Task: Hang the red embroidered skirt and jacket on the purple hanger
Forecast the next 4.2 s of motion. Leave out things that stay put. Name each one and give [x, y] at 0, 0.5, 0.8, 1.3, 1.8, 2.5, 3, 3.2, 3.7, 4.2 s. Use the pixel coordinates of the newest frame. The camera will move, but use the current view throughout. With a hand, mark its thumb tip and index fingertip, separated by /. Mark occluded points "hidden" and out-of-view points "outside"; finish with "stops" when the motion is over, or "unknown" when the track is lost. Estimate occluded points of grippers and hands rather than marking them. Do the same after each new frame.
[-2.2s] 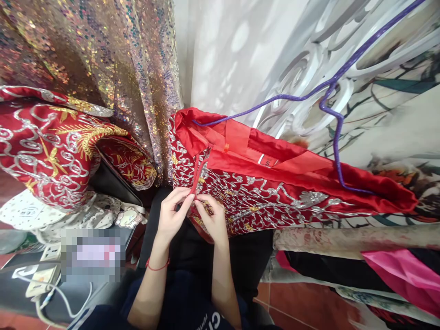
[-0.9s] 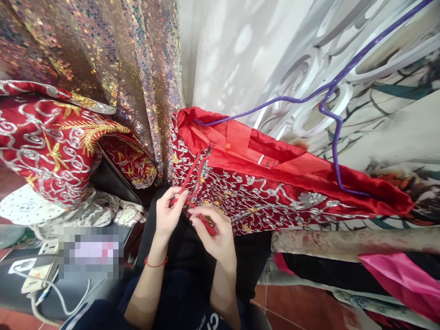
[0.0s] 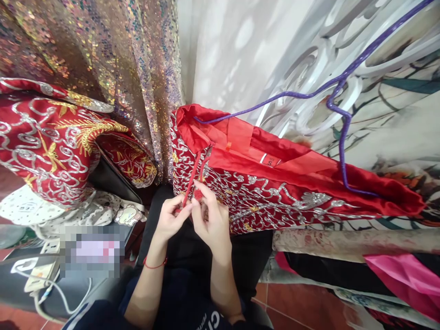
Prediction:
red embroidered skirt: [267, 188] [267, 187] [266, 188] [266, 189] [266, 188] [257, 192] [265, 190] [270, 192] [236, 192] [239, 194]
left hand: [194, 205]/[188, 213] [185, 194]/[186, 210] [188, 203]/[185, 206] [184, 199]/[186, 208] [181, 199]/[183, 196] [157, 150]/[157, 153] [203, 156]/[211, 138] [211, 140]/[215, 127] [194, 131]/[195, 131] [174, 134]/[179, 127]
right hand: [195, 202]/[193, 183] [211, 212]/[197, 202] [187, 225]/[183, 226] [191, 205]/[187, 189] [214, 200]/[208, 189] [307, 214]/[291, 213] [212, 158]/[217, 142] [215, 145]/[218, 134] [249, 139]/[241, 143] [248, 151]/[241, 153]

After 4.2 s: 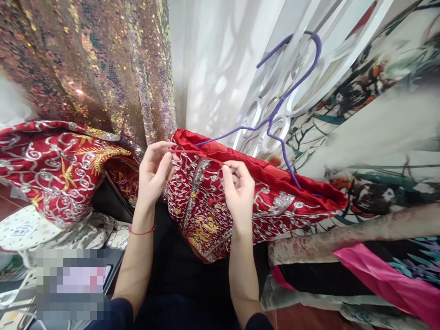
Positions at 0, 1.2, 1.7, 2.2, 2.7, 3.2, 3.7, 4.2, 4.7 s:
red embroidered skirt: [221, 200] [220, 213] [217, 209] [221, 202] [227, 201] [226, 196] [221, 195] [224, 194] [219, 200]
left hand: [170, 156]/[174, 151] [199, 188]/[196, 185] [182, 153]/[180, 155] [171, 137]/[170, 140] [178, 141]/[182, 129] [171, 131]/[174, 130] [178, 128]/[176, 125] [183, 133]/[182, 140] [178, 137]/[180, 144]
right hand: [226, 166]/[221, 169] [194, 177]/[186, 175] [217, 165]/[211, 163] [232, 163]/[226, 162] [302, 200]/[302, 187] [327, 190]/[327, 190] [306, 184]/[306, 189] [301, 172]/[298, 169] [293, 175]/[289, 189]

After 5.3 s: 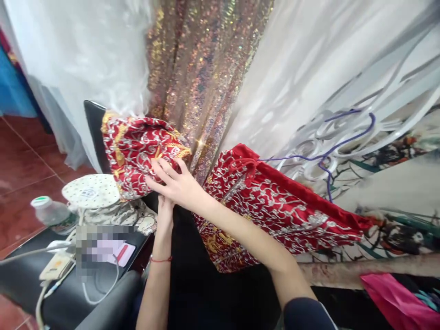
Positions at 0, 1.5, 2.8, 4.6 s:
red and gold embroidered jacket: [141, 154] [202, 162] [203, 166] [216, 162]
left hand: [172, 190]/[167, 182] [201, 94]/[190, 103] [236, 117]/[227, 113] [229, 125]/[222, 130]
right hand: [164, 183]/[149, 177] [223, 163]/[223, 169] [212, 136]/[207, 129] unknown

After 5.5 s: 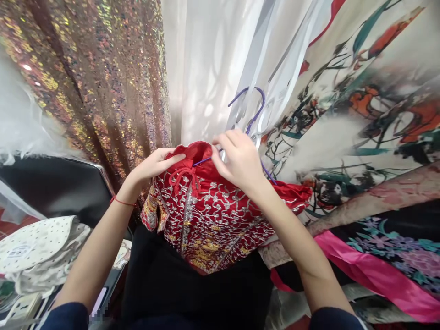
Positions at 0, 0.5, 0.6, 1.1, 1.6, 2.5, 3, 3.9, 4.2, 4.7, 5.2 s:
red and gold embroidered jacket: [180, 160] [203, 148] [210, 155] [216, 162] [215, 155] [221, 160] [214, 161] [201, 160] [213, 165] [225, 169] [205, 170]
left hand: [187, 157]/[184, 166] [202, 128]/[197, 139] [211, 136]/[208, 146] [216, 145]/[208, 157] [210, 129]/[196, 143] [224, 142]/[212, 155] [176, 188]/[159, 179] [153, 146]/[149, 153] [164, 156]/[159, 160] [215, 182]/[210, 174] [264, 179]/[252, 169]
right hand: [218, 148]/[215, 152] [254, 168]/[248, 170] [251, 170]/[240, 164] [243, 181]/[245, 183] [243, 185]/[244, 188] [244, 166]/[250, 170] [258, 164]/[253, 166] [278, 183]/[282, 189] [307, 182]/[307, 188] [313, 204]/[319, 208] [312, 220]/[311, 220]

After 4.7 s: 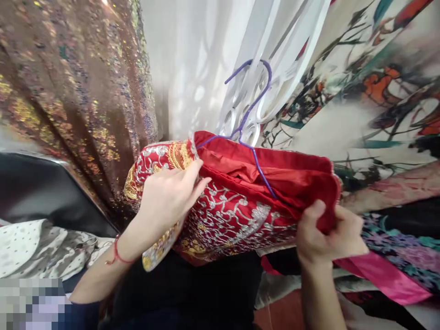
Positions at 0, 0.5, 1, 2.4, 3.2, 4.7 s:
red and gold embroidered jacket: [220, 163] [196, 164] [201, 178] [221, 195] [211, 188] [210, 190]
left hand: [209, 180]/[203, 170] [263, 174]/[250, 163] [250, 163]/[255, 151] [212, 184]/[210, 186] [214, 193]/[211, 192] [185, 215]/[176, 221]
right hand: [315, 201]/[319, 204] [309, 216]/[307, 214] [274, 233]/[271, 229] [280, 213]/[291, 218] [291, 206]/[290, 203] [197, 192]/[202, 185]

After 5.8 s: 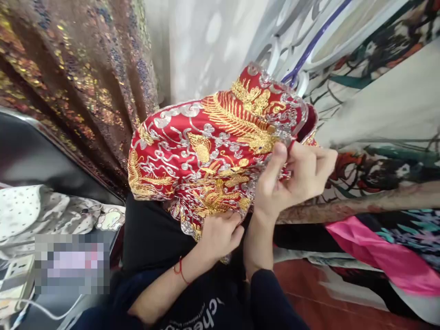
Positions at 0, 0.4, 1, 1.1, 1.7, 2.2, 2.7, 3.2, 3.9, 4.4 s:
red and gold embroidered jacket: [220, 156] [222, 157] [211, 156] [211, 153] [209, 160] [209, 159] [213, 154] [214, 152] [213, 154] [220, 154]
left hand: [233, 222]/[234, 225] [216, 194]/[217, 194] [194, 199]/[195, 205] [194, 199]/[195, 205] [200, 207]/[199, 205] [203, 207]/[199, 210] [200, 213]/[196, 218] [201, 215]/[195, 221] [188, 229]/[183, 234] [192, 231]/[188, 226]
right hand: [274, 149]/[270, 147] [242, 161]/[243, 156] [210, 208]/[208, 209] [210, 206]/[206, 207] [201, 213]/[202, 210] [208, 212]/[205, 209] [203, 221]/[205, 211] [203, 222]/[206, 211] [193, 230]/[193, 224] [196, 229]/[193, 232]

